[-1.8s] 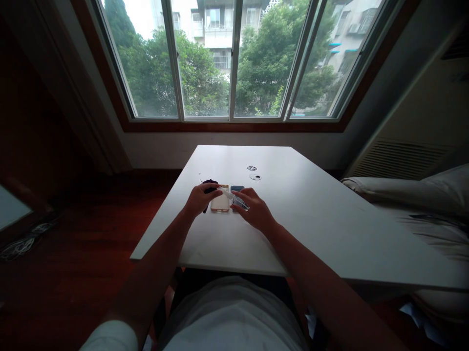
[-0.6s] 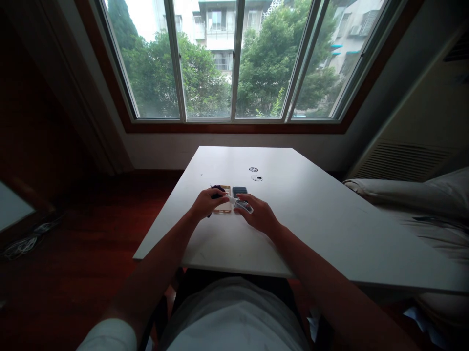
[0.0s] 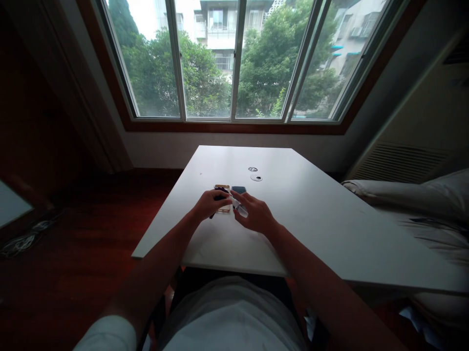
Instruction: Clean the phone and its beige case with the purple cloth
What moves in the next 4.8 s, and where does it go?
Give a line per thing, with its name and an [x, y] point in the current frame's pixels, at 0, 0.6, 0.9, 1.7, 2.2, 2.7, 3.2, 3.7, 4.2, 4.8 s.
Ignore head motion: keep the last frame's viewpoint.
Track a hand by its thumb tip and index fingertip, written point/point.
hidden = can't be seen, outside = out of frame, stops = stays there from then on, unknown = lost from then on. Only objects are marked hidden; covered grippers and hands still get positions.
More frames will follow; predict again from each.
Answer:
beige phone case: [223, 206] [223, 206] [223, 206] [223, 206] [223, 206] [223, 206] [214, 196] [200, 183] [233, 207] [235, 217]
purple cloth: [219, 195] [212, 197] [213, 197] [215, 192] [221, 185] [256, 183] [258, 186] [260, 186] [258, 182] [236, 190]
small clear spray bottle: [240, 207] [274, 195] [278, 190] [285, 190] stops
left hand: [231, 201]/[229, 197] [218, 184]/[218, 182] [212, 181]/[212, 179] [213, 182]/[206, 174] [216, 181]/[207, 172] [216, 195]/[211, 193] [206, 190]/[203, 191] [195, 175]/[197, 175] [230, 196]/[232, 196] [233, 197]/[234, 199]
right hand: [236, 211]/[232, 192] [270, 185]/[278, 175] [274, 183]/[283, 174] [277, 181]/[302, 170] [225, 191]/[223, 192] [262, 184]/[262, 182] [258, 186]/[260, 182] [261, 185]/[262, 181] [254, 185]/[259, 175] [239, 189]/[238, 178]

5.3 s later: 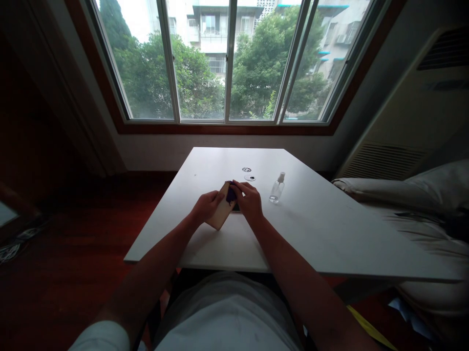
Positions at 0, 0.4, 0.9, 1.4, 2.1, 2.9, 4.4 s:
beige phone case: [221, 207] [222, 212] [222, 216] [221, 217] [225, 218] [224, 215] [224, 222]
right hand: [235, 187]/[232, 181] [233, 188]/[231, 181] [235, 188]/[232, 182] [235, 187]/[232, 181] [235, 188]/[232, 182] [236, 189]/[232, 181] [231, 196]/[225, 187]

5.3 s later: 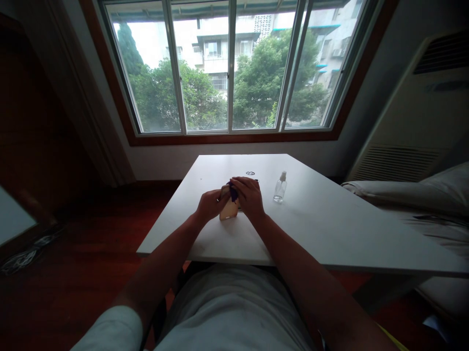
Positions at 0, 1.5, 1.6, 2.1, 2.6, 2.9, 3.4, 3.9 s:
beige phone case: [229, 205] [221, 195] [221, 195] [220, 199] [223, 195] [224, 189] [228, 188] [222, 197]
purple cloth: [234, 190] [235, 193] [235, 193] [227, 197] [239, 189] [241, 185] [242, 183] [235, 188]
left hand: [230, 195]/[224, 200] [215, 184]/[211, 179] [216, 187]/[213, 184] [222, 193]/[220, 193] [219, 188]/[216, 190] [215, 185]/[213, 187] [222, 190]/[220, 190] [223, 190]/[219, 194]
right hand: [236, 187]/[230, 181] [234, 189]/[231, 186] [234, 189]/[230, 187] [226, 195]/[222, 189] [241, 184]/[238, 178] [244, 184]/[242, 179] [244, 180]/[243, 178] [236, 185]/[234, 180]

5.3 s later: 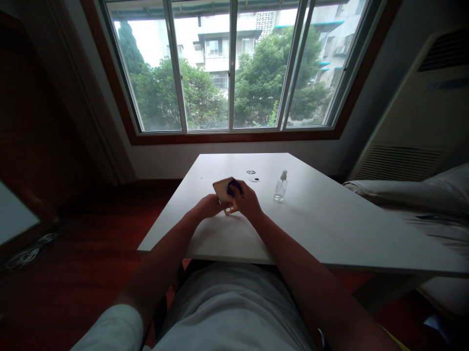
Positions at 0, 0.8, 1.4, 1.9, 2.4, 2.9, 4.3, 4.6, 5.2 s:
beige phone case: [225, 193] [223, 194] [223, 197] [214, 191] [218, 182] [218, 183] [220, 193] [219, 190] [221, 185]
purple cloth: [234, 187] [230, 190] [230, 190] [228, 197] [236, 189] [237, 189] [234, 190] [238, 187] [239, 182]
left hand: [228, 197]/[226, 197] [215, 182]/[213, 188] [218, 184]/[216, 189] [202, 176]/[202, 183] [199, 174]/[198, 176] [198, 174]/[201, 177] [211, 180]/[212, 186] [207, 177]/[210, 184] [208, 179]/[209, 182]
right hand: [234, 187]/[232, 184] [229, 191]/[228, 188] [229, 192]/[227, 184] [225, 196]/[223, 192] [234, 188]/[232, 184] [234, 188]/[233, 184] [232, 190]/[230, 187] [238, 185]/[233, 181] [239, 184]/[237, 186]

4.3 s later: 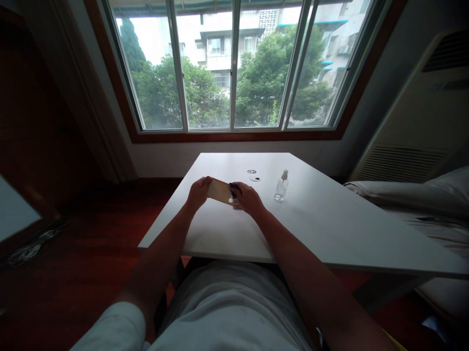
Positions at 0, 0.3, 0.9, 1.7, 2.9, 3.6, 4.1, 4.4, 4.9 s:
beige phone case: [221, 191] [220, 188] [222, 184] [226, 197] [222, 196] [225, 199] [217, 190] [227, 198] [229, 200]
purple cloth: [234, 189] [238, 185] [240, 181] [237, 182] [231, 184] [234, 184] [226, 193] [234, 186] [237, 187]
left hand: [212, 179]/[213, 184] [207, 176]/[210, 183] [209, 177]/[210, 180] [227, 194]/[222, 197] [224, 187]/[222, 189] [226, 188]/[224, 193] [215, 179]/[216, 184] [226, 188]/[224, 193] [229, 191]/[225, 196]
right hand: [233, 188]/[230, 185] [239, 183]/[234, 180] [240, 182]/[238, 184] [241, 180]/[237, 180] [230, 188]/[231, 191] [233, 185]/[233, 189] [226, 192]/[227, 197] [234, 185]/[234, 191] [239, 182]/[237, 189]

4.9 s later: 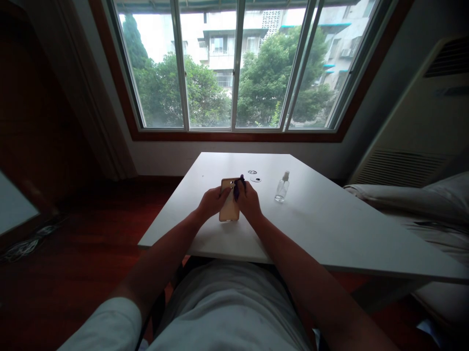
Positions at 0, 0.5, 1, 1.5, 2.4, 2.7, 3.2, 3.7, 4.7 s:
beige phone case: [230, 200] [224, 195] [216, 186] [219, 186] [233, 194] [231, 201] [231, 210] [230, 215] [232, 205]
purple cloth: [238, 187] [230, 190] [229, 191] [233, 191] [244, 181] [252, 178] [238, 189] [237, 196] [247, 184]
left hand: [230, 191]/[226, 196] [222, 183]/[220, 190] [213, 176]/[216, 183] [216, 179]/[218, 187] [233, 193]/[234, 192] [232, 196]/[230, 197] [233, 202]/[230, 203] [234, 206]/[230, 209] [233, 199]/[230, 201]
right hand: [240, 183]/[238, 189] [232, 188]/[231, 193] [231, 188]/[231, 194] [233, 188]/[233, 193] [249, 179]/[246, 183] [253, 178]/[255, 176] [237, 193]/[236, 189] [232, 198]/[235, 198] [249, 184]/[248, 180]

